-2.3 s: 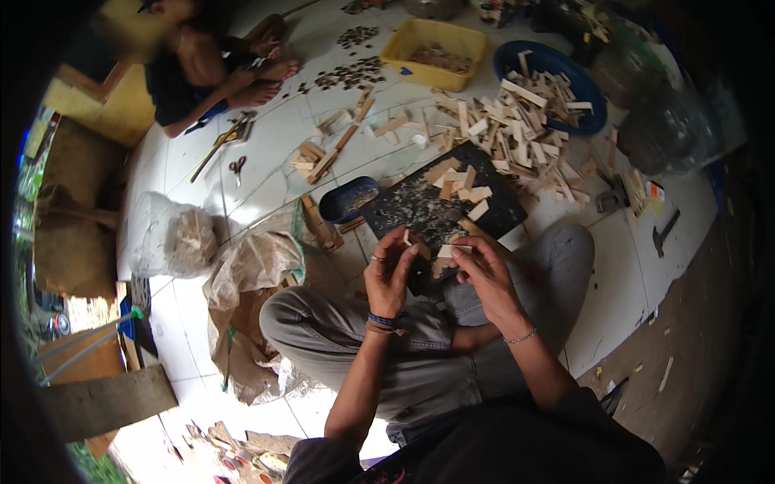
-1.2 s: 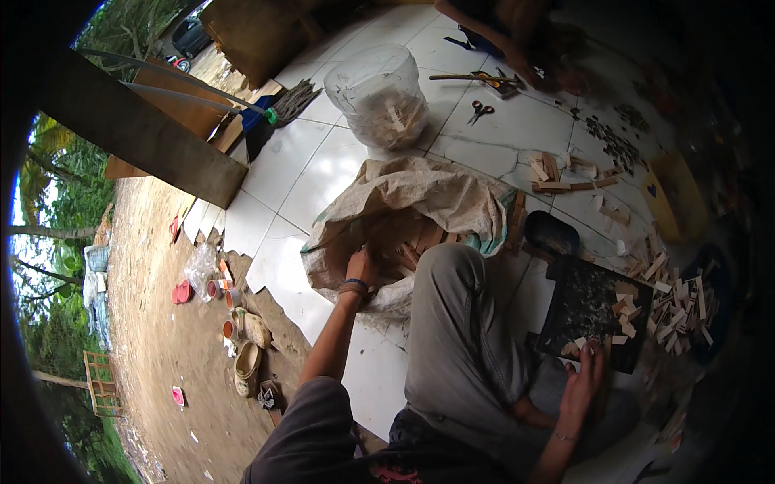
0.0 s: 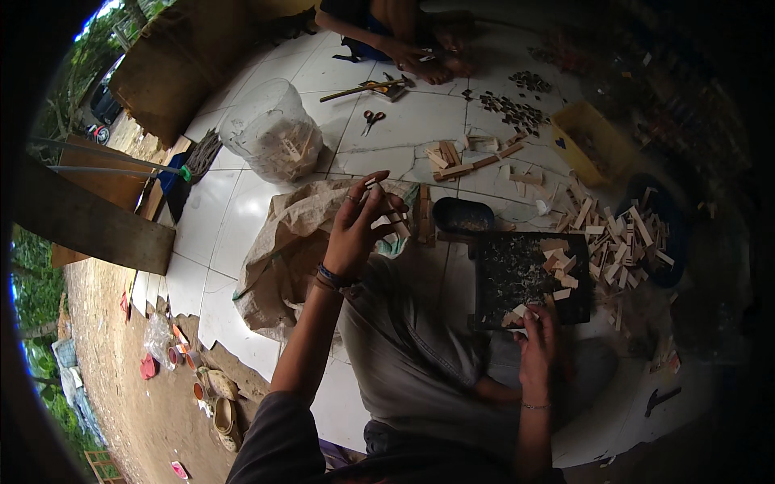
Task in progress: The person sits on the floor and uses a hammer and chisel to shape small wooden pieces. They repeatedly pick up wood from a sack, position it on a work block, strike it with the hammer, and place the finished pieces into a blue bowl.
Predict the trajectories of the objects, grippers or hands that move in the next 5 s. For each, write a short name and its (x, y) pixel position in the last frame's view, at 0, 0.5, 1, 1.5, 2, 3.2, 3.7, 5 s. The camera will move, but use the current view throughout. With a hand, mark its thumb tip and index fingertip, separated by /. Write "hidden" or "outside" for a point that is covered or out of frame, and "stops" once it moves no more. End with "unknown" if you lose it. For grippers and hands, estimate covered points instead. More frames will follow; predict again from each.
short pale wooden slat: (518, 332) (529, 323) (544, 309) (533, 310) (537, 309) (542, 305) (539, 304) (530, 303)
long brown wooden strip: (395, 215) (494, 282) (514, 297) (522, 313) (524, 311) (522, 306) (522, 306) (516, 306)
left hand: (373, 193)/(386, 177) (501, 259)/(514, 252) (513, 304)/(519, 286) (514, 319)/(523, 303) (518, 318)/(527, 302) (512, 288)/(516, 266) (510, 238)/(518, 229) (507, 272)/(516, 261)
right hand: (529, 314)/(528, 307) (531, 325)/(531, 319) (545, 314)/(549, 307) (539, 312)/(534, 308) (540, 309)/(538, 304) (542, 304)/(541, 300) (538, 301)/(537, 297) (526, 303)/(527, 298)

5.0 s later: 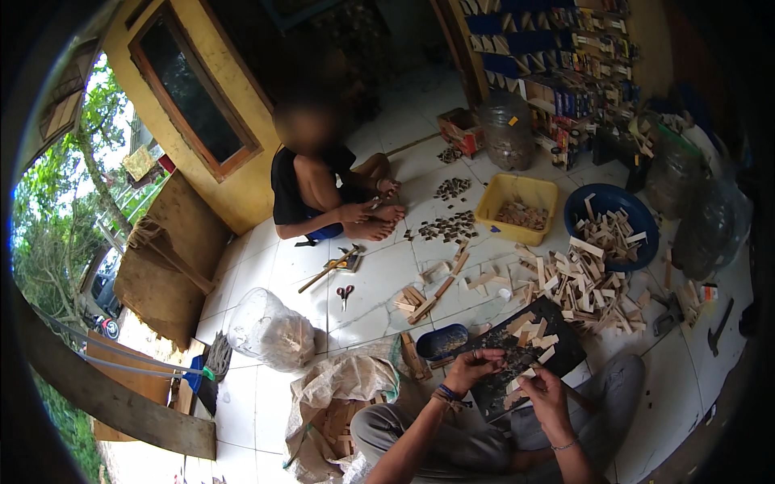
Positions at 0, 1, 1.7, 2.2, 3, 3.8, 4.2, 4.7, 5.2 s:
wooden-handled hammer: (541, 370) (541, 370) (541, 370) (541, 370) hidden hidden hidden (556, 378) (576, 356)
left hand: (495, 365)/(500, 351) (489, 362)/(497, 351) (481, 377)/(493, 367) (491, 371)/(495, 361) (511, 381)/(514, 373) (505, 382)/(510, 375) (505, 386)/(509, 376) (505, 385)/(502, 367) (508, 385)/(500, 365)
right hand: (520, 379)/(521, 375) (525, 378)/(525, 378) (518, 380)/(518, 377) (521, 379)/(521, 375) (526, 374)/(527, 370) (522, 373)/(523, 368) (521, 372)/(520, 371) (565, 393)/(574, 374) (587, 390)/(588, 366)

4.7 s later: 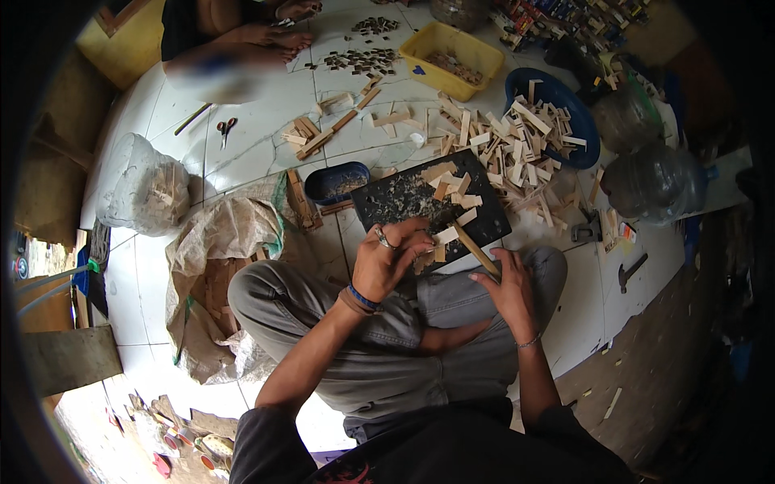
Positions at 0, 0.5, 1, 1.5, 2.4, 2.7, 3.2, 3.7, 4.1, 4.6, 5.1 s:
wooden-handled hammer: (475, 249) (510, 229) (470, 255) (465, 255) (477, 209) (456, 199) stops
left hand: (419, 245)/(418, 221) (422, 245)/(416, 219) (426, 246)/(420, 221) (426, 245)/(420, 225) (425, 249)/(417, 228) (420, 248)/(412, 226) (428, 258)/(418, 237) (423, 256)/(419, 238) (428, 256)/(423, 237) stops
right hand: (481, 268)/(493, 249) (519, 273)/(519, 245) (507, 300)/(494, 265) (504, 298)/(491, 262) (473, 246)/(480, 235) (439, 230)/(448, 247) stops

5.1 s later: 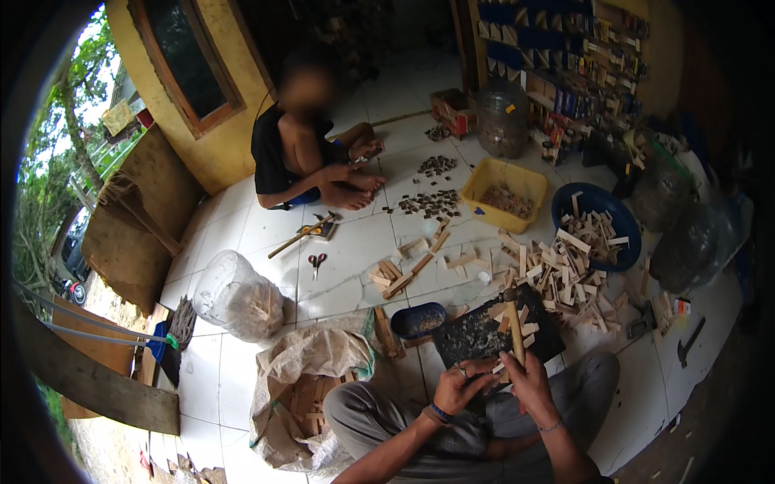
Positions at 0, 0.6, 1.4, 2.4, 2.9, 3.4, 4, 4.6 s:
wooden-handled hammer: (516, 332) (517, 329) (556, 354) (534, 370) (561, 354) (545, 366) (554, 355) (610, 336)
left hand: (492, 379)/(492, 365) (496, 377)/(494, 365) (500, 377)/(498, 367) (502, 377)/(498, 364) (500, 373)/(494, 348) stops
right hand: (504, 354)/(508, 366) (505, 353)/(509, 366) (568, 389)/(565, 357) (556, 395)/(547, 369) (567, 389)/(563, 361) (568, 391)/(563, 362) (568, 385)/(566, 356) (587, 382)/(595, 348)

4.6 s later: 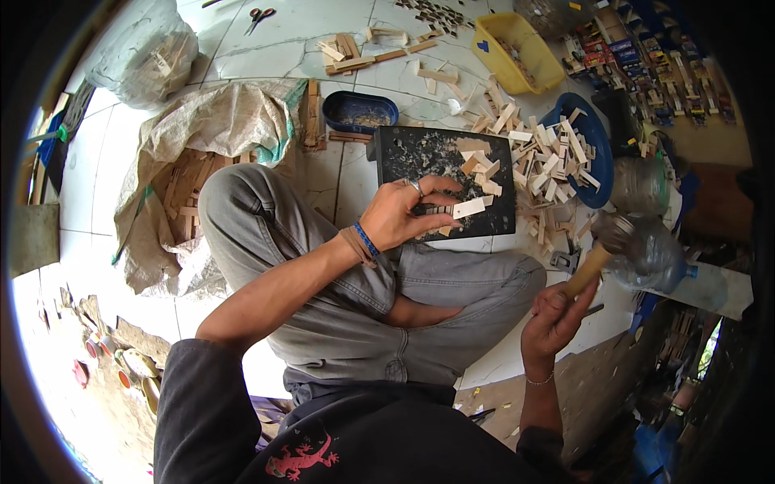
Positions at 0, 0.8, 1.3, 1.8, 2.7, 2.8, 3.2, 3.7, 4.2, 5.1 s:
wooden-handled hammer: (593, 263) (492, 251) (500, 215) stops
short pale wooden slat: (469, 208) (447, 169) (432, 160) (418, 184) hidden hidden hidden hidden hidden hidden
long brown wooden strip: (437, 211) (426, 202) (415, 191) (409, 220) (407, 153) (407, 169) (421, 183) (440, 224) (449, 232) (445, 229)
small tan wooden slat: hidden (449, 221) (449, 221) (449, 217) (463, 234) (465, 234) (468, 222) (472, 226) (473, 232) (459, 225)
left hand: (451, 223)/(455, 189) (429, 190)/(432, 163) (418, 203)/(418, 148) (404, 227)/(409, 189) (414, 172)/(411, 151) (413, 183)/(411, 162) (420, 200)/(422, 179) (443, 240)/(453, 212) (447, 247)/(456, 219) (451, 242)/(460, 215)
right hand: (544, 293)/(569, 262) (491, 275)/(501, 259) (478, 245)/(500, 225) (432, 229)/(450, 220) (458, 236)/(458, 234) (462, 238)/(462, 234) (464, 225)/(465, 220) (470, 230)/(468, 223) (473, 236)/(470, 231) (466, 229)/(463, 226)

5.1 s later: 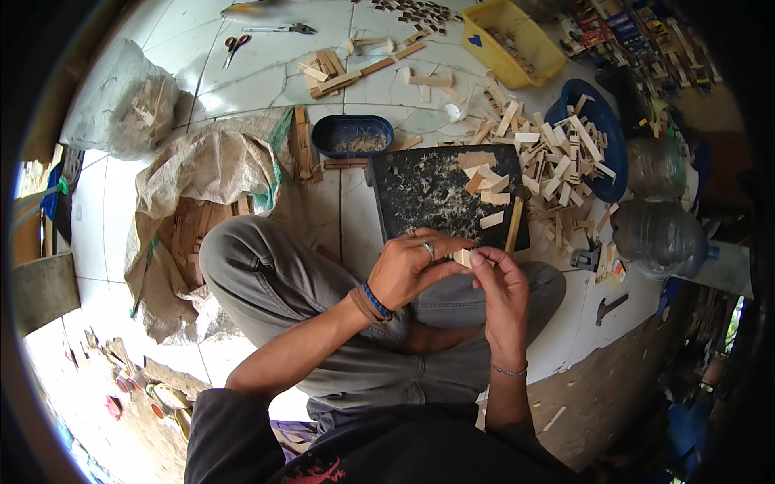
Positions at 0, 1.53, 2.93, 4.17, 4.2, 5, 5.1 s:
long brown wooden strip: (453, 258) (433, 260) stops
small tan wooden slat: (465, 258) (452, 251) (445, 252) (452, 251) (451, 250) (457, 248) (456, 247)
left hand: (460, 272)/(468, 242) (451, 204)/(461, 187) (412, 182)/(417, 167) (427, 195)/(429, 173) (427, 197)/(429, 175) (435, 237)/(434, 226) (434, 237)/(431, 226)
right hand: (474, 256)/(472, 251) (446, 247)/(448, 242) (441, 245)/(443, 244) (448, 244)/(450, 243) (449, 245)/(451, 243) stops

